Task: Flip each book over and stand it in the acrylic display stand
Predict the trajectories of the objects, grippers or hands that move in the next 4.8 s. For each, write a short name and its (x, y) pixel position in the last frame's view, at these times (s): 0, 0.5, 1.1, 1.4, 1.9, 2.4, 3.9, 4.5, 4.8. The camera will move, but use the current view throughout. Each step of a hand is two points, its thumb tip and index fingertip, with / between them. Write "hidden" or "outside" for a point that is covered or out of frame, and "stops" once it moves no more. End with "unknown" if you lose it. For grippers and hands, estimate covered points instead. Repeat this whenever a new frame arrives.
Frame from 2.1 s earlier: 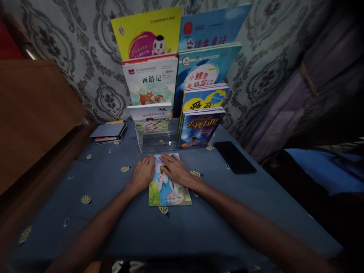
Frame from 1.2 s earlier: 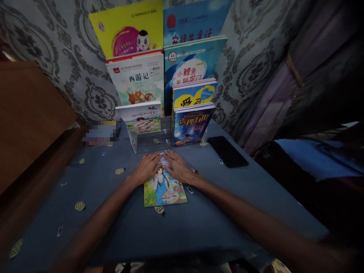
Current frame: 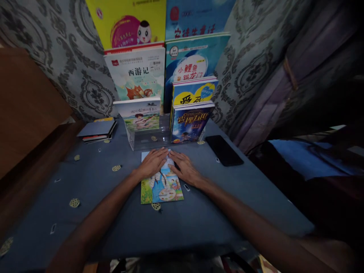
picture book with girl in straw hat: (161, 177) (160, 177) (160, 175) (158, 175) (158, 173) (158, 172) stops
left hand: (166, 160)/(169, 153) (167, 161)/(171, 153) (168, 162)/(172, 155) (169, 166)/(174, 161) (170, 168)/(172, 158) (169, 168)/(173, 161) (171, 185)/(178, 179) (172, 195)/(179, 186) (175, 205)/(179, 188)
right hand: (169, 165)/(165, 155) (170, 168)/(166, 157) (172, 178)/(167, 164) (173, 196)/(167, 176) (177, 195)/(169, 177) (176, 192)/(168, 176) (182, 198)/(171, 186) (185, 199)/(174, 193) (185, 200)/(172, 191)

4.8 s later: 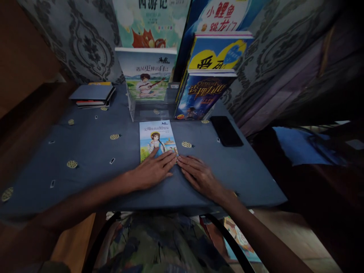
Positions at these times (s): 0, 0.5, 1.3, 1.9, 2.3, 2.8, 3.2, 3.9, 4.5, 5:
picture book with girl in straw hat: (158, 142) (157, 143) (156, 142) (157, 142) (158, 143) (159, 143) (159, 143) (146, 146) stops
left hand: (173, 174)/(178, 160) (166, 183)/(170, 167) (152, 184)/(155, 171) (150, 178)/(150, 168) (148, 170)/(149, 157) (143, 159)/(145, 147) (146, 144)/(145, 135) (162, 143)/(158, 135) (165, 143)/(160, 143) (165, 144)/(161, 144)
right hand: (183, 170)/(172, 162) (183, 171)/(173, 162) (150, 183)/(141, 165) (142, 167)/(135, 158) (139, 150)/(133, 143) (154, 130)/(151, 124) (168, 135)/(165, 128) (176, 129)/(169, 133) (182, 127)/(175, 123) (178, 130)/(171, 128)

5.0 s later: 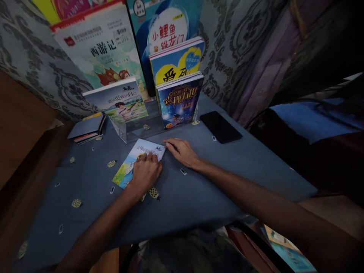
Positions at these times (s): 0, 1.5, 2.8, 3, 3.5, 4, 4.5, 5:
picture book with girl in straw hat: (139, 165) (137, 168) (140, 169) (139, 169) (139, 170) (138, 165) (113, 100) (118, 93)
left hand: (158, 161)/(155, 161) (147, 196)/(151, 178) (134, 176)/(135, 162) (131, 169)/(127, 157) (125, 161)/(126, 157) (119, 159)/(125, 153) (90, 107)/(93, 101) (90, 96)/(94, 90)
right hand: (166, 144)/(160, 143) (150, 157)/(151, 144) (149, 195)/(144, 162) (149, 196)/(145, 160) (153, 195)/(146, 160) (149, 157)/(147, 147) (131, 98)/(125, 87) (132, 90)/(131, 87)

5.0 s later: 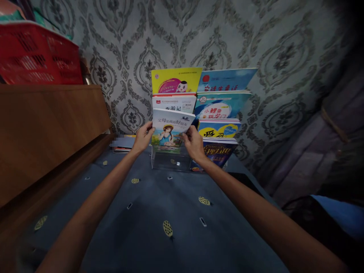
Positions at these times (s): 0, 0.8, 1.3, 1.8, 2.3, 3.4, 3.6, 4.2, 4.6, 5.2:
picture book with girl in straw hat: (171, 131) (169, 137) stops
plain grey-blue notebook: (124, 142) (124, 142) (124, 142) (124, 142) (125, 142) (124, 150) (123, 159) (144, 188) (158, 199) (159, 201)
left hand: (156, 128)/(158, 125) (153, 134)/(155, 135) (153, 133)/(155, 136) (153, 137)/(155, 138) (136, 150)/(135, 147) (129, 158)/(131, 157) (128, 168)/(130, 169) (146, 211)/(154, 202) (175, 230)/(175, 216) (146, 180)/(153, 178)
right hand: (183, 134)/(182, 131) (183, 144)/(179, 141) (181, 145)/(178, 140) (180, 148)/(177, 140) (178, 183)/(174, 169) (176, 194)/(170, 189) (175, 194)/(170, 189) (174, 192)/(169, 187) (172, 200)/(167, 191) (170, 200)/(164, 193)

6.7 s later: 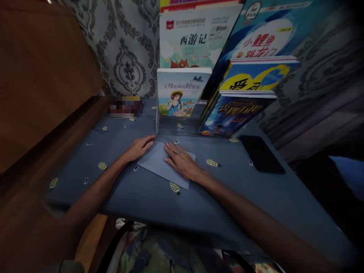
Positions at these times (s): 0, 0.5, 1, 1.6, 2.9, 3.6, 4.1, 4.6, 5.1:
plain grey-blue notebook: (168, 163) (168, 163) (166, 163) (167, 162) (174, 183) (180, 202) (192, 157) (186, 164) (186, 164)
left hand: (153, 143)/(157, 138) (155, 150)/(159, 144) (182, 172)/(188, 164) (173, 190)/(183, 184) (155, 191)/(169, 185) (149, 227)/(172, 211) (170, 133)/(169, 132) (165, 148)/(166, 141) (170, 154)/(172, 145)
right hand: (164, 159)/(161, 148) (191, 166)/(184, 154) (194, 165)/(185, 154) (193, 166)/(185, 155) (194, 229)/(183, 217) (204, 229)/(189, 212) (204, 173)/(206, 183) (200, 169)/(202, 166) (181, 159)/(174, 152)

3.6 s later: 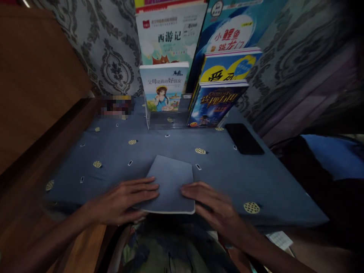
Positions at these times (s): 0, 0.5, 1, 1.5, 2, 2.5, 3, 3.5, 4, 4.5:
plain grey-blue notebook: (169, 184) (177, 144) (177, 154) stops
left hand: (143, 210)/(162, 192) (154, 122)/(154, 123) (156, 141)/(157, 135) (161, 147)/(163, 139) (161, 147)/(163, 140) (161, 147)/(163, 140) (158, 144)/(161, 136) (160, 146)/(161, 138) (163, 160)/(163, 138) (163, 160)/(163, 138)
right hand: (190, 203)/(176, 191) (190, 158)/(193, 167) (189, 157)/(191, 155) (171, 149)/(165, 144) (164, 143)/(158, 136) (185, 142)/(180, 135) (170, 151)/(163, 145) (164, 177)/(153, 171) (168, 189)/(156, 173) (181, 164)/(175, 148)

